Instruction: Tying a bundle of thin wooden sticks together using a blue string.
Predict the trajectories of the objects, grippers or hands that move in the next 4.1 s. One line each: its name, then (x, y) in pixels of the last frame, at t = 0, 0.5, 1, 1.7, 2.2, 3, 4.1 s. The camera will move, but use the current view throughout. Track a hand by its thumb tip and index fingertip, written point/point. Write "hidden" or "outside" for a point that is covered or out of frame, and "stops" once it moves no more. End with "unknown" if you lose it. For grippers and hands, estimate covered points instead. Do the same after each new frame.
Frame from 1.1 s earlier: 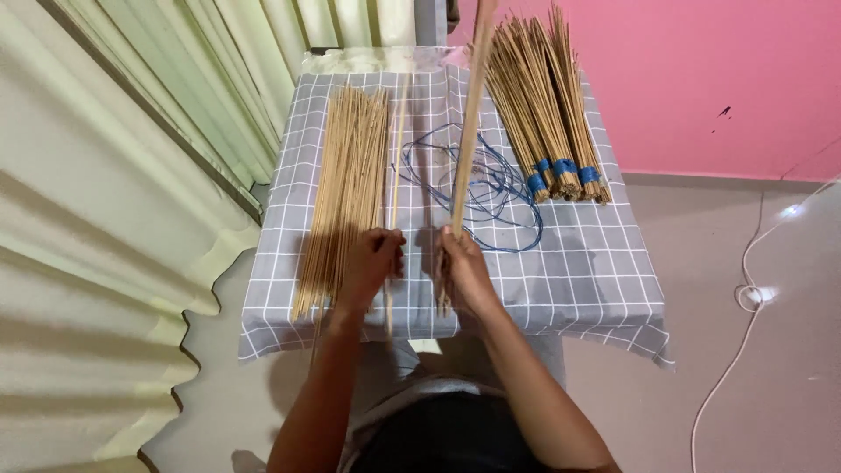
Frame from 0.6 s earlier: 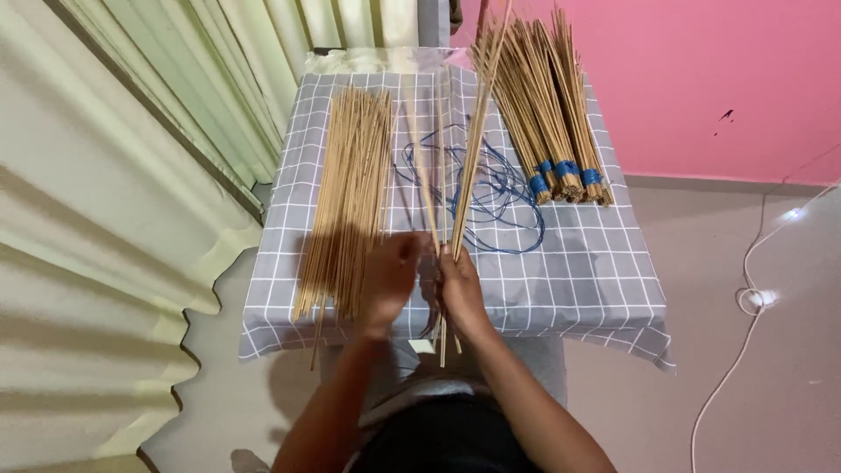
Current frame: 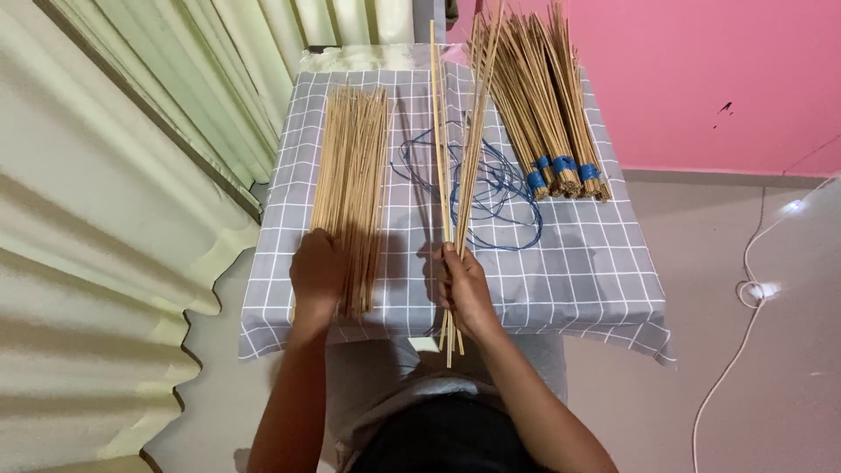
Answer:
bunch of thin wooden sticks: (469, 171) (466, 170) (450, 163) (456, 165) (454, 166) (463, 165) (463, 158)
left hand: (332, 242)/(331, 249) (369, 239)/(369, 241) (357, 248)/(361, 249) (339, 242)/(335, 246) (373, 246)/(376, 251) (342, 238)/(336, 244) (415, 262)/(415, 259)
right hand: (449, 243)/(439, 258) (446, 240)/(430, 255) (444, 233)/(440, 241) (443, 238)/(440, 253) (439, 240)/(431, 252) (444, 240)/(439, 254) (444, 242)/(441, 256)

